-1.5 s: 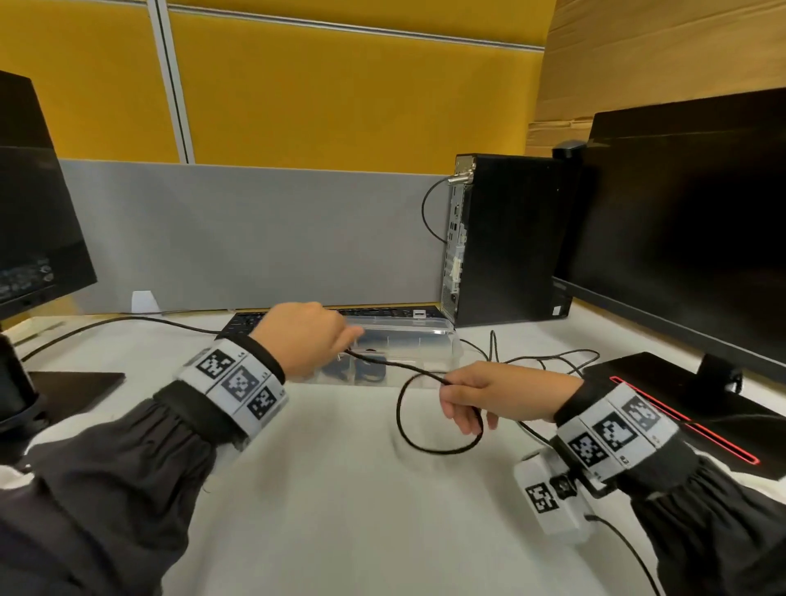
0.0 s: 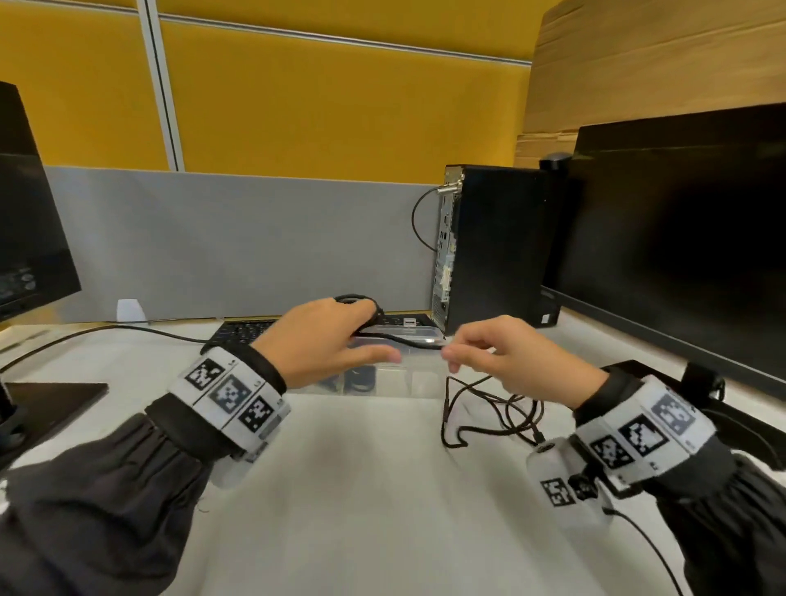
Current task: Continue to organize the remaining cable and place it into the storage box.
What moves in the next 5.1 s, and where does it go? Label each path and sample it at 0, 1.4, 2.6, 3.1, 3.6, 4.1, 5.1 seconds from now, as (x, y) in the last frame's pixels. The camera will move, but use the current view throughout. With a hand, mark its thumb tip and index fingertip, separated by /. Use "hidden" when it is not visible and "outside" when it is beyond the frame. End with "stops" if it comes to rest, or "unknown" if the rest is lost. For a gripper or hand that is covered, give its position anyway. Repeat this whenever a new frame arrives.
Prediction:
long black cable: (405, 342) (339, 307) (358, 300) (406, 317) (412, 312) (217, 243) (154, 257)
left hand: (403, 346)/(364, 332) (202, 321)/(192, 304) (364, 265)/(380, 252) (438, 345)/(394, 339) (399, 280)/(408, 313) (180, 215)/(189, 229) (119, 234)/(127, 246)
right hand: (437, 347)/(448, 370) (534, 294)/(548, 299) (375, 384)/(367, 380) (416, 327)/(403, 323) (426, 311)/(398, 307) (490, 355)/(505, 378) (417, 432)/(399, 398)

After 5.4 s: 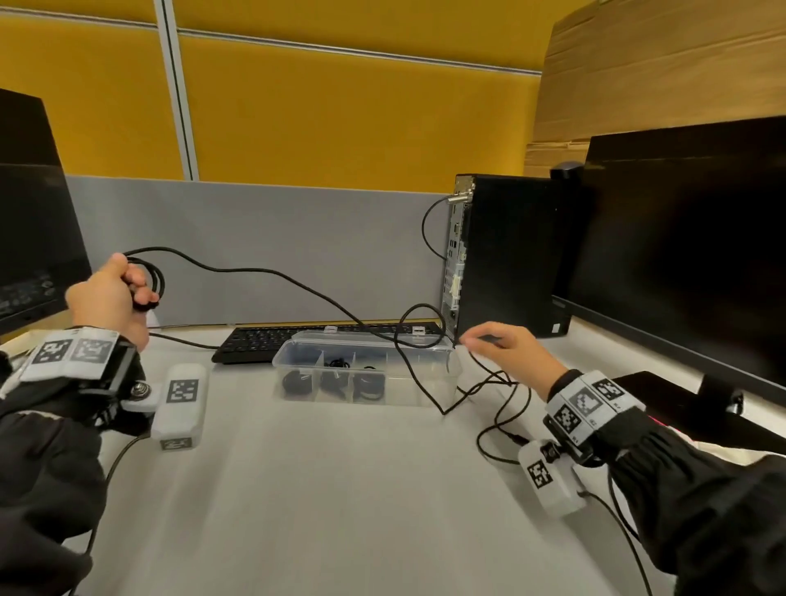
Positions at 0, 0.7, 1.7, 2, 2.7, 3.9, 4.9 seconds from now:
long black cable: (152, 276) (165, 280) (209, 268) (175, 283) (213, 301) (371, 284) (304, 237)
left hand: (117, 257)/(124, 267) (137, 256)/(147, 268) (187, 249)/(205, 274) (155, 266)/(188, 287) (199, 278)/(212, 303) (388, 287)/(383, 308) (271, 214)/(293, 225)
right hand: (465, 340)/(461, 333) (419, 324)/(411, 343) (492, 298)/(498, 318) (548, 250)/(548, 258) (523, 203)/(522, 213) (384, 328)/(398, 343) (445, 319)/(457, 326)

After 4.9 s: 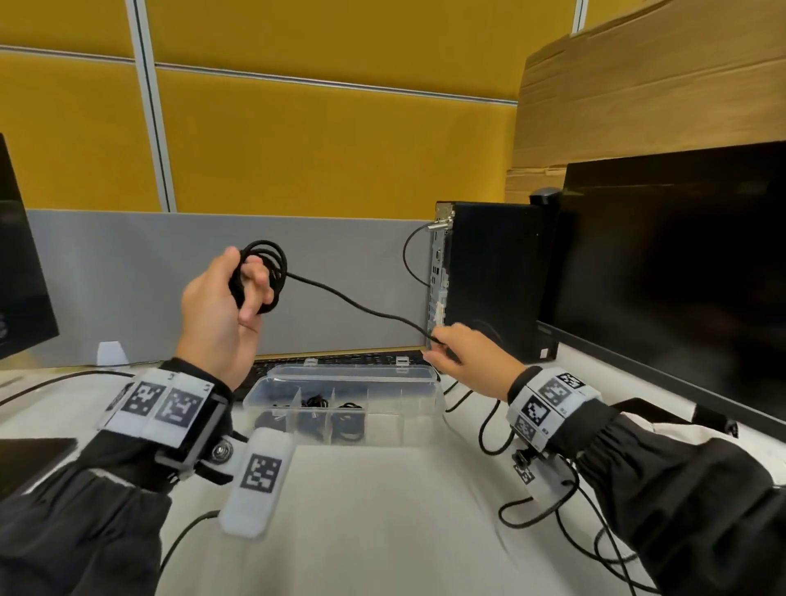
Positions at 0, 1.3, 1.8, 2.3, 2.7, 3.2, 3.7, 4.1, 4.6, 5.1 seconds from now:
long black cable: (270, 273) (154, 255) (69, 295) (77, 303) (274, 269) (316, 254) (367, 321) (336, 265) (281, 298) (134, 248)
left hand: (232, 251)/(255, 263) (101, 226)/(124, 239) unknown
right hand: (425, 353)/(438, 361) (396, 325)/(389, 353) (540, 288)/(545, 291) (573, 314)/(569, 291) (336, 340)/(346, 283) (314, 362)/(312, 395) (388, 272)/(391, 288) (355, 357)/(369, 381) (403, 343)/(419, 365) (456, 338)/(471, 358)

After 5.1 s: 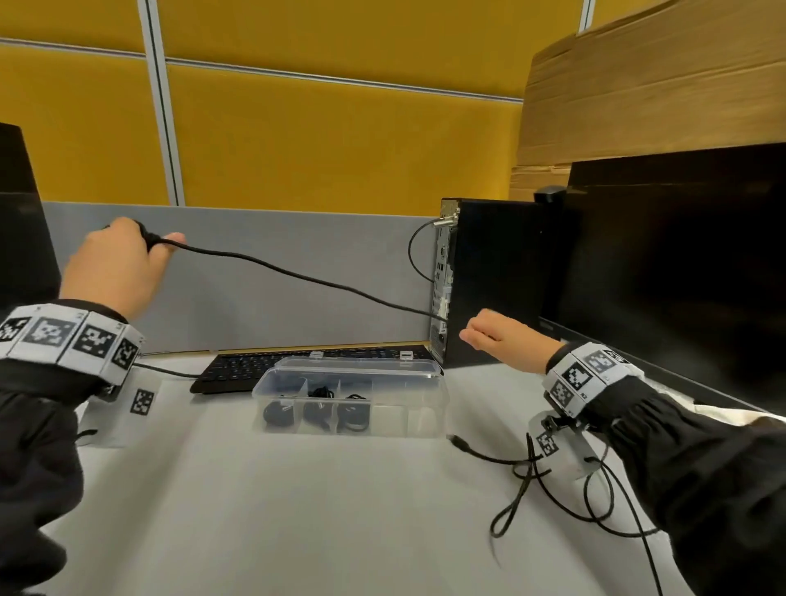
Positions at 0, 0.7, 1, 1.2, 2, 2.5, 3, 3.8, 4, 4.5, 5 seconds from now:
long black cable: (152, 240) (179, 295) (362, 305) (386, 331) (327, 301) (226, 304) (338, 309) (349, 294) (364, 306) (310, 288) (261, 280)
left hand: (179, 231)/(142, 257) (197, 287)/(180, 329) (366, 290)/(355, 334) (397, 295)/(403, 344) (310, 268)/(326, 292) (230, 279)/(230, 307) (354, 298)/(342, 336) (385, 297)/(368, 306) (378, 310)/(374, 321) (284, 265)/(293, 275) (235, 257)/(239, 265)
right hand: (460, 332)/(475, 351) (477, 317)/(475, 311) (423, 318)/(419, 349) (396, 346)/(397, 382) (441, 324)/(458, 351) (560, 263)/(535, 235) (401, 313)/(395, 297) (376, 303)/(382, 306) (389, 276)/(397, 287) (419, 311)/(447, 334) (485, 297)/(485, 319)

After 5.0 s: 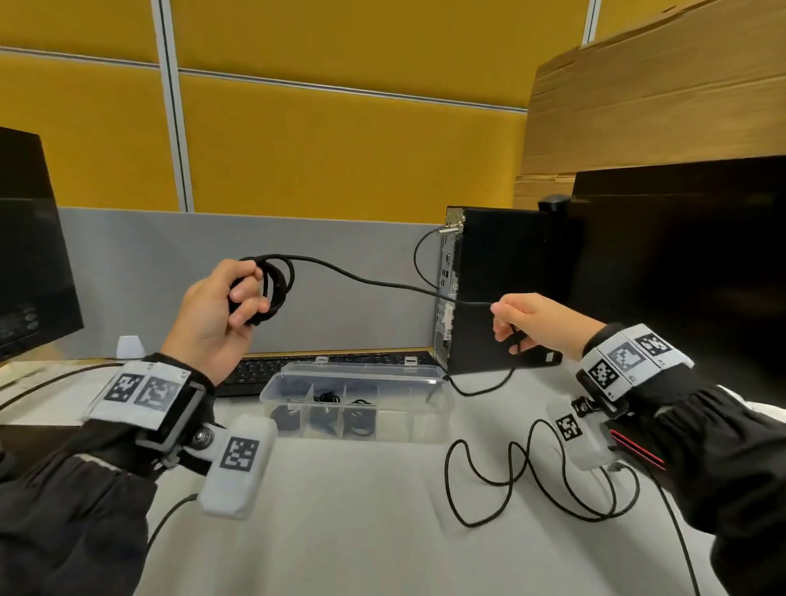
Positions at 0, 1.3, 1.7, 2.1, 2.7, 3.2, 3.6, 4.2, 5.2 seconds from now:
long black cable: (273, 286) (365, 291) (416, 352) (325, 269) (384, 356) (360, 374) (380, 397) (374, 426) (387, 408)
left hand: (248, 264)/(252, 272) (384, 288)/(388, 304) (421, 335)/(409, 352) (316, 238)/(338, 233) (392, 342)/(382, 357) (369, 337)/(370, 369) (381, 381)/(377, 396) (379, 393)/(370, 415) (374, 371)/(380, 386)
right hand: (491, 305)/(491, 326) (387, 350)/(392, 348) (422, 296)/(427, 318) (386, 375)/(403, 363) (423, 305)/(415, 313) (374, 360)/(376, 356) (387, 356)/(371, 386) (378, 397)/(371, 411) (416, 365)/(394, 362)

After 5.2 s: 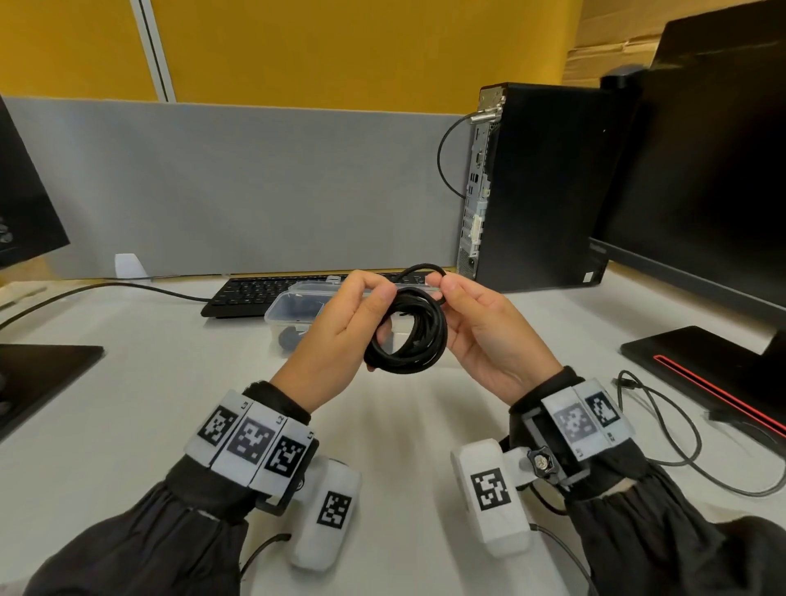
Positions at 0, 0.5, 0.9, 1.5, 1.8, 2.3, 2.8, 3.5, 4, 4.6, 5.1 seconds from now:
long black cable: (408, 329) (399, 327) (404, 329) (394, 317) (378, 306) (383, 306) (380, 288) (404, 302) (391, 303) (395, 316) (407, 348)
left hand: (392, 284)/(399, 304) (384, 285)/(395, 306) (394, 290)/(401, 303) (380, 279)/(382, 278) (374, 279)/(373, 268) (393, 293)/(392, 268) (386, 285)/(378, 261) (392, 278)/(407, 270) (391, 276)/(397, 274) (409, 301)/(398, 280) (438, 375)/(428, 319)
right hand: (442, 280)/(416, 277) (417, 304)/(414, 289) (395, 341)/(400, 313) (449, 260)/(453, 259) (430, 320)/(409, 312) (403, 306)/(406, 318) (392, 296)/(390, 308) (428, 256)/(409, 261) (407, 248)/(400, 262) (400, 291)/(398, 289) (404, 323)/(410, 336)

